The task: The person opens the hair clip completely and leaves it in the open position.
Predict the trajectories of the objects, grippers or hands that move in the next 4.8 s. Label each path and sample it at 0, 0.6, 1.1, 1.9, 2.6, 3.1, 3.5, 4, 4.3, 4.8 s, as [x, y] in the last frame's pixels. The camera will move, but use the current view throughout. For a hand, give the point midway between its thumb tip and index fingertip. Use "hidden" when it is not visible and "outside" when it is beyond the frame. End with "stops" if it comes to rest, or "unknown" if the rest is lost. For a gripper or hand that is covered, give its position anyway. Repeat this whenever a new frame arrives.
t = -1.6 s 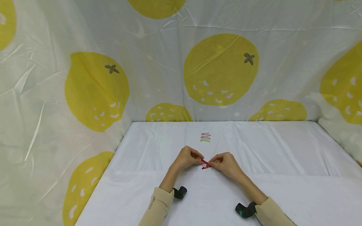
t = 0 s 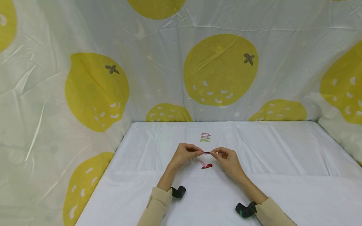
red snap hair clip: [206, 153] [207, 154] [207, 153] [206, 152] [206, 153] [205, 152] [205, 148] [204, 144] stops
left hand: [199, 153] [201, 154] [200, 153] [199, 153] [199, 154] [198, 152] [197, 148] [197, 143] stops
right hand: [207, 154] [207, 157] [206, 155] [207, 156] [207, 156] [206, 154] [205, 150] [205, 145] stops

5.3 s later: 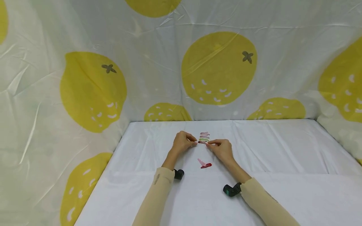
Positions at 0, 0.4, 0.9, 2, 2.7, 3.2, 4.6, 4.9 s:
pink snap hair clip: [202, 163] [202, 163] [202, 164] [202, 158] [203, 155] stops
left hand: [193, 143] [194, 159] [193, 164] [197, 155] stops
right hand: [204, 145] [204, 158] [202, 167] [200, 163] [202, 158] stops

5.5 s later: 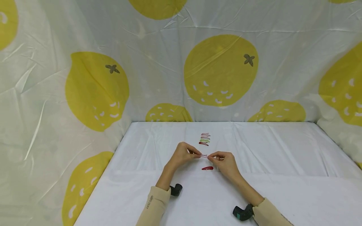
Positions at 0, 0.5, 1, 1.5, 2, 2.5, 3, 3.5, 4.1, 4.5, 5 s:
pink snap hair clip: [204, 156] [204, 153] [203, 145] stops
red snap hair clip: [208, 168] [208, 168] [208, 168] [208, 168] [208, 168] [207, 168] [205, 166] [205, 161] [203, 155] stops
left hand: [197, 156] [196, 153] [195, 145] [196, 144] [194, 145] [195, 162] [199, 168] [200, 164] [201, 155] stops
right hand: [205, 159] [204, 155] [204, 148] [204, 147] [204, 147] [206, 168] [206, 169] [204, 161] [199, 163] [202, 163] [204, 156]

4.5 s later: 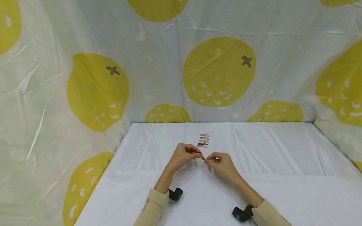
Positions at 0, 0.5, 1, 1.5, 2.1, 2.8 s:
right hand: [201, 162] [204, 156] [203, 158] [203, 159] [203, 156] [204, 154]

